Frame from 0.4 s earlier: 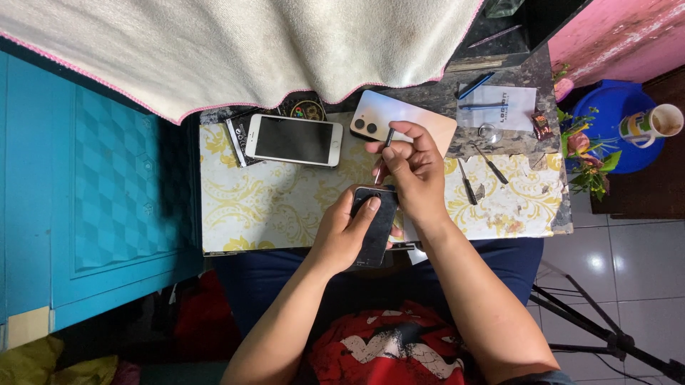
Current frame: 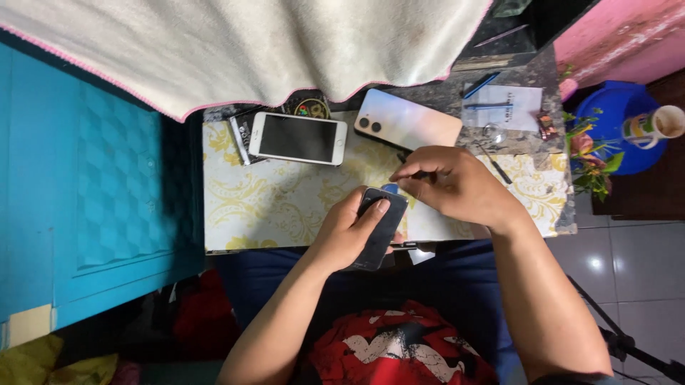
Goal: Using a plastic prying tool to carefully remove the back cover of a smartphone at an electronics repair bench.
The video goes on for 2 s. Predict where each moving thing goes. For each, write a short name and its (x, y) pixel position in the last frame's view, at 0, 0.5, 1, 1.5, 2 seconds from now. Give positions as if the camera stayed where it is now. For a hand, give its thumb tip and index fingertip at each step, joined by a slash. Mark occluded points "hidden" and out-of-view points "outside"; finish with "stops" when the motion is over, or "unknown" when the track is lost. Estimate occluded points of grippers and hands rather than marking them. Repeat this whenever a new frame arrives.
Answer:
black smartphone: (378, 228) (373, 227) (356, 227) (344, 221) (348, 222)
small black-handled precision screwdriver: (405, 160) (393, 179) (393, 164) (389, 173) (431, 155)
left hand: (401, 205)/(395, 213) (392, 215)/(379, 221) (382, 208)/(371, 212) (363, 190)/(365, 199) (373, 194)/(372, 202)
right hand: (402, 181)/(394, 178) (395, 200)/(389, 198) (394, 181)/(388, 184) (398, 177)/(389, 182) (442, 159)/(443, 159)

